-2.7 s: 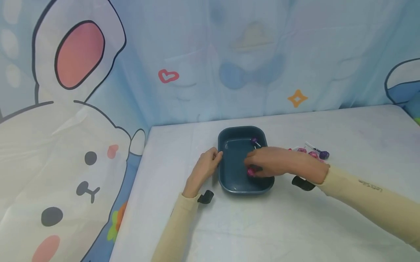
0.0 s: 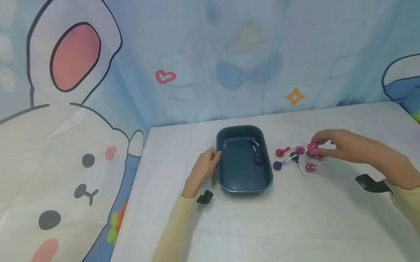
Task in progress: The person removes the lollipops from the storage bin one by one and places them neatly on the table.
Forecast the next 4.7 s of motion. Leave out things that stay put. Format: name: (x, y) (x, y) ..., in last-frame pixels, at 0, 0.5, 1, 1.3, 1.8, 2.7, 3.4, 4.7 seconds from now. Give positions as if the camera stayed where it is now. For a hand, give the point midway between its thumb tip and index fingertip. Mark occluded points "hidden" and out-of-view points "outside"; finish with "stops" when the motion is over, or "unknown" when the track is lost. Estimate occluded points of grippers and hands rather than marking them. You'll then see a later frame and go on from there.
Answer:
pink lollipop: (313, 147) (325, 155) (324, 166) stops
right hand: (320, 151) (332, 158) (328, 167) (327, 168) (328, 164) (313, 144) (282, 144) (263, 159)

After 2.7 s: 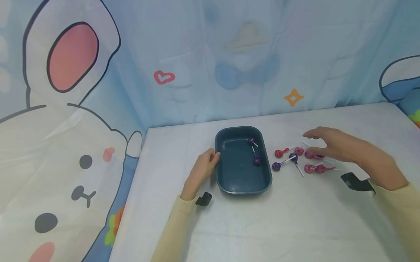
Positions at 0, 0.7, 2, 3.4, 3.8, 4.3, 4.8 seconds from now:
purple lollipop: (257, 160) (257, 160) hidden hidden hidden (255, 151) (270, 146)
right hand: (312, 145) (281, 145) (262, 160) (260, 164) (257, 162) (265, 154) (279, 150)

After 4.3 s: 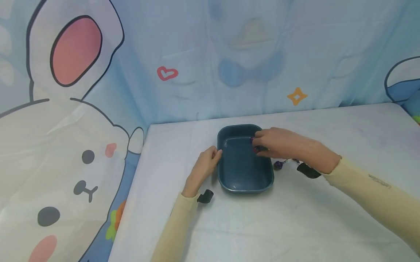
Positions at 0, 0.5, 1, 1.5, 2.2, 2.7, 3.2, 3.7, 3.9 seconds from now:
purple lollipop: (258, 150) (273, 144) (295, 145) (321, 148) (333, 154) (335, 157) stops
right hand: (267, 153) (282, 149) (303, 150) (326, 153) (338, 157) (338, 159) (337, 142) (323, 138) (314, 137)

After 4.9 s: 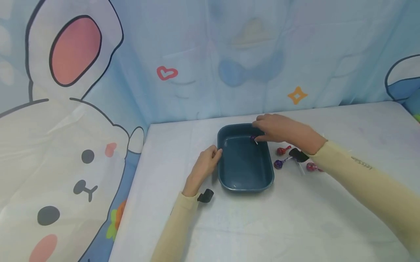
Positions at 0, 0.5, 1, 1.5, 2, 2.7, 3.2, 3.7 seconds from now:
purple lollipop: (253, 138) hidden hidden hidden hidden (260, 130) (276, 125) (293, 127)
right hand: (266, 135) (259, 141) (260, 140) (261, 140) (261, 138) (269, 135) (282, 131) (298, 133)

